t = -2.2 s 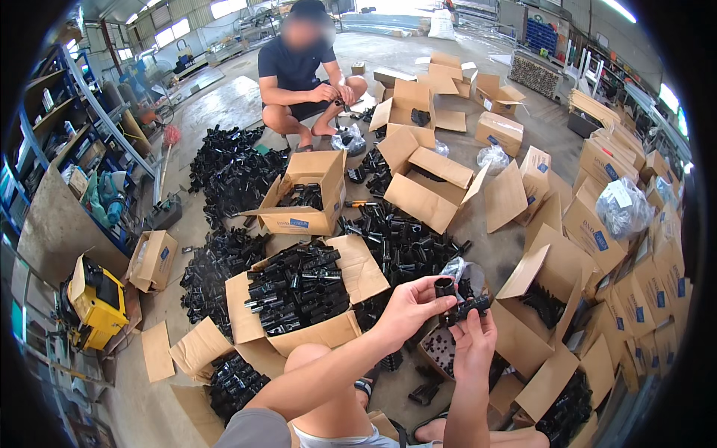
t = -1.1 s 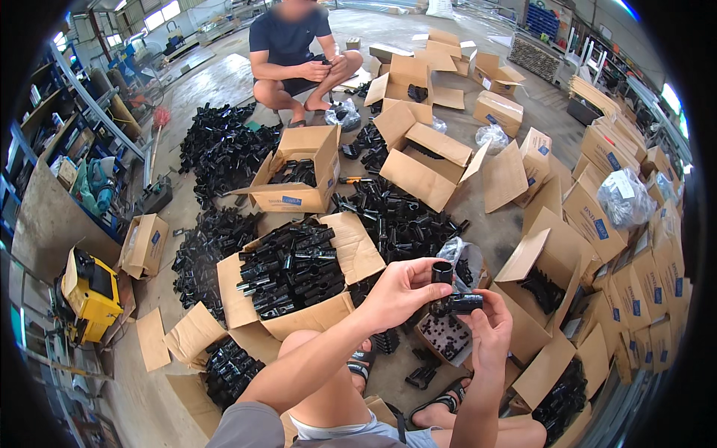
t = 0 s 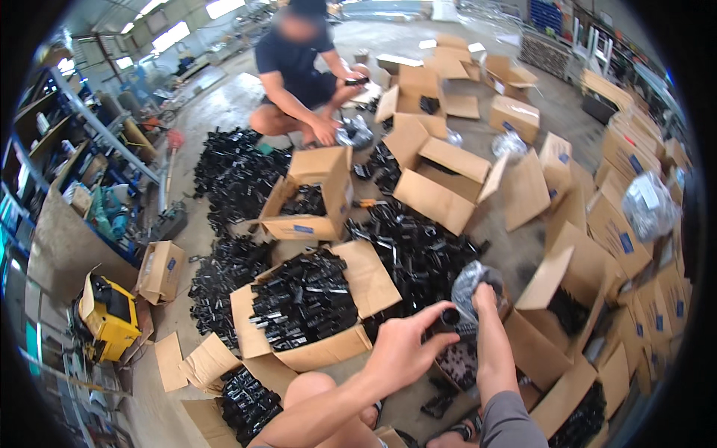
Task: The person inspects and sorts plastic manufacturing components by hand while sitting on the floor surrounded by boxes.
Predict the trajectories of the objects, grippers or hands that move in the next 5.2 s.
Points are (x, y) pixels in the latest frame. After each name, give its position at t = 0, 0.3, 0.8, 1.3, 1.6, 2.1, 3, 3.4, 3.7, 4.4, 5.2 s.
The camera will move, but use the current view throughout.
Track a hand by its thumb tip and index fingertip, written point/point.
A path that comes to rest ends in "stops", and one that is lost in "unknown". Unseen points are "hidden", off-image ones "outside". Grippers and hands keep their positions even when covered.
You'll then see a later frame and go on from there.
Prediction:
black metal pipe joint: (459, 324) (448, 326) (435, 311) (422, 291) (430, 300) (441, 314) (452, 329) (456, 329) (457, 322) (443, 320) (426, 322)
left hand: (454, 337)/(451, 306) (447, 335)/(443, 304) (431, 316)/(427, 290) (392, 280)/(405, 279) (400, 292)/(411, 284) (426, 318)/(424, 287) (441, 341)/(440, 299) (446, 345)/(445, 302) (451, 343)/(454, 303) (449, 342)/(447, 309) (436, 343)/(439, 305)
right hand: (479, 293)/(479, 292) (475, 289)/(473, 291) (483, 285)/(487, 281) (449, 324)/(457, 316) (451, 327)/(460, 319) (462, 327)/(463, 323) (467, 338)/(466, 323) (469, 344)/(465, 331) (468, 340)/(463, 331) (460, 348)/(457, 332) (461, 369)/(463, 366)

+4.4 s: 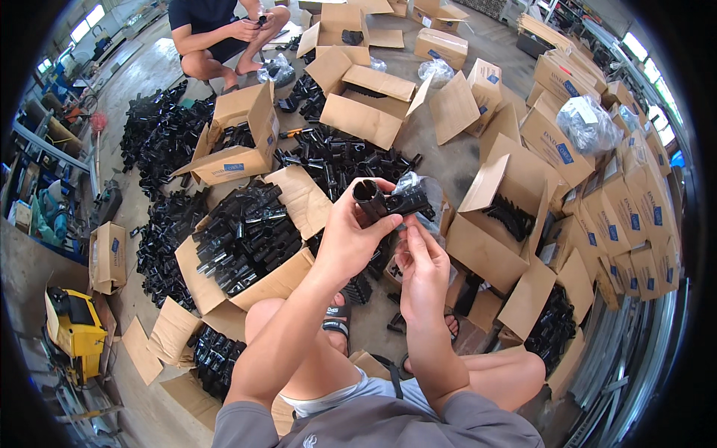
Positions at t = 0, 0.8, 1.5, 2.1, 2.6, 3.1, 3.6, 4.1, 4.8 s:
black metal pipe joint: (390, 200) (373, 207) (378, 214) (388, 217) (385, 215) (386, 216) (384, 219) (383, 220) (393, 220)
left hand: (401, 221)/(392, 187) (387, 226)/(383, 189) (385, 234)/(384, 193) (390, 238)/(392, 213) (394, 239)/(396, 220) (393, 239)/(395, 220) (389, 240)/(394, 219) (396, 240)/(396, 222) (400, 239)/(396, 214)
right hand: (413, 229)/(406, 215) (417, 280)/(417, 277) (419, 249)/(419, 247) (405, 219)/(402, 214) (402, 217)/(399, 212) (402, 220)/(404, 212) (397, 227)/(403, 213) (400, 229)/(403, 216) (399, 232)/(401, 200)

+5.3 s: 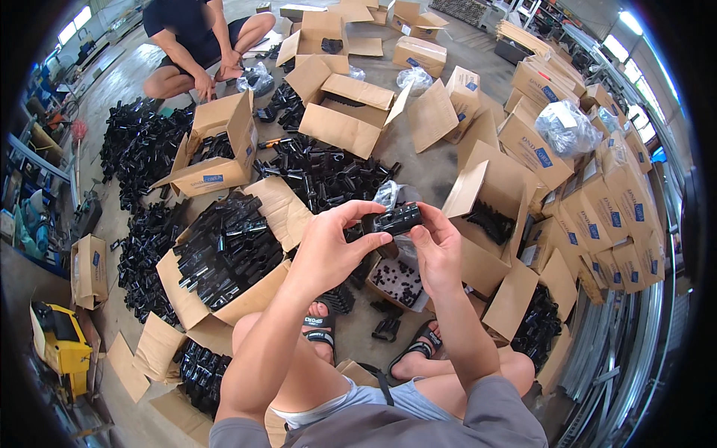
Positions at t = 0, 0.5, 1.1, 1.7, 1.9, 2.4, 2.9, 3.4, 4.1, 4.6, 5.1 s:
black metal pipe joint: (387, 222) (402, 215) (400, 214) (344, 189) (348, 197) (350, 195) (347, 189) (362, 195) (354, 205) (354, 200) (367, 206)
small black bolt: hidden hidden hidden hidden hidden hidden hidden (384, 179) (367, 193) hidden hidden
left hand: (382, 238)/(379, 209) (405, 247)/(397, 207) (399, 247)/(396, 218) (346, 220)/(339, 194) (347, 221)/(340, 198) (346, 217)/(340, 198) (346, 215)/(339, 190) (361, 225)/(357, 198) (360, 234)/(352, 206) (357, 232)/(347, 192) (370, 233)/(367, 191)
right hand: (413, 227)/(411, 203) (433, 218)/(427, 199) (428, 219)/(424, 202) (426, 200)/(424, 200) (406, 204)/(406, 204) (399, 208)/(398, 212) (407, 198)/(407, 197) (402, 179)/(402, 171) (380, 197)/(380, 185) (378, 206)/(374, 176) (398, 206)/(399, 173)

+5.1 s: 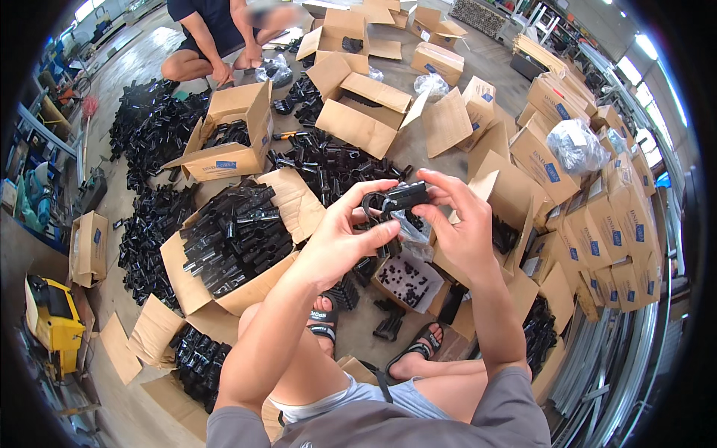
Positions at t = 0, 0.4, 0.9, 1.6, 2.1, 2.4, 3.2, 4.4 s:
black metal pipe joint: (395, 202) (382, 201) (381, 192) (373, 178) (384, 182) (385, 184) (373, 179) (372, 176)
left hand: (397, 227)/(395, 187) (374, 198)/(375, 182) (371, 195)/(366, 176) (361, 184)/(354, 158) (380, 199)/(363, 159) (381, 199)/(363, 160) (366, 190)/(357, 163) (364, 188)/(353, 161)
right hand: (424, 204)/(428, 173) (418, 251)/(418, 250) (405, 292)/(407, 286) (415, 234)/(413, 230) (402, 187)/(401, 179) (402, 185)/(399, 177) (389, 183)/(384, 180) (384, 183)/(385, 185)

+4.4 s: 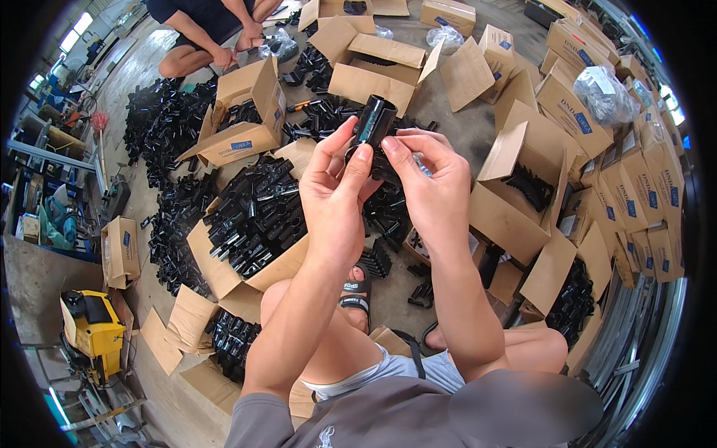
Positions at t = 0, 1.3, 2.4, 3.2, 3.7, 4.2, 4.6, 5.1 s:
black metal pipe joint: (375, 134) (381, 137) (393, 162) (425, 174) (431, 178) (431, 183) (420, 168) (414, 160)
left hand: (366, 149)/(353, 120) (372, 153)/(358, 125) (369, 152)/(375, 134) (408, 173)/(409, 143) (411, 175)/(414, 146) (417, 177)/(417, 150) (402, 168)/(401, 139) (402, 169)/(393, 137)
right hand: (390, 141)/(393, 143) (394, 150)/(396, 143) (457, 187)/(445, 178) (469, 157)/(458, 147) (468, 156)/(457, 152) (463, 158)/(460, 147) (469, 162)/(469, 153) (440, 173)/(438, 162)

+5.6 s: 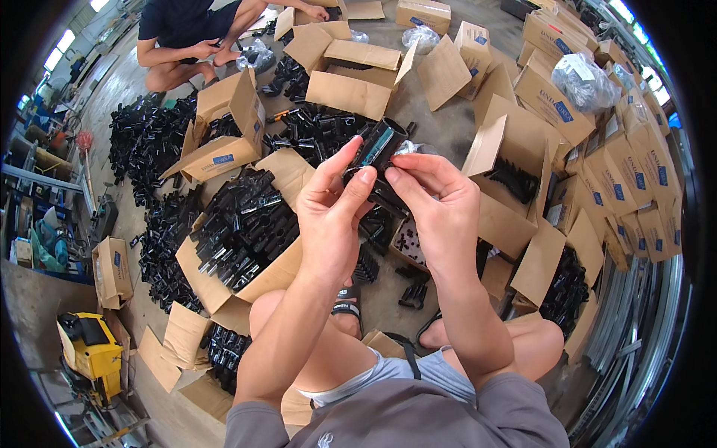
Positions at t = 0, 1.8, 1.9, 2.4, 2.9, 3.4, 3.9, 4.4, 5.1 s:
black metal pipe joint: (379, 160) (377, 154) (374, 155) (379, 153) (380, 154) (387, 157) (372, 171) (454, 232) (597, 311)
left hand: (366, 172)/(355, 139) (367, 171)/(354, 138) (366, 175)/(352, 143) (375, 173)/(360, 140) (374, 174)/(361, 140) (383, 175)/(372, 142) (357, 167)/(344, 136) (448, 237)/(445, 195) (399, 202)/(390, 177)
right hand: (395, 171)/(396, 159) (388, 170)/(383, 167) (387, 168)/(385, 163) (393, 170)/(393, 159) (392, 169)/(394, 161) (402, 169)/(397, 159) (403, 206)/(396, 191) (454, 246)/(452, 220) (595, 308)/(601, 314)

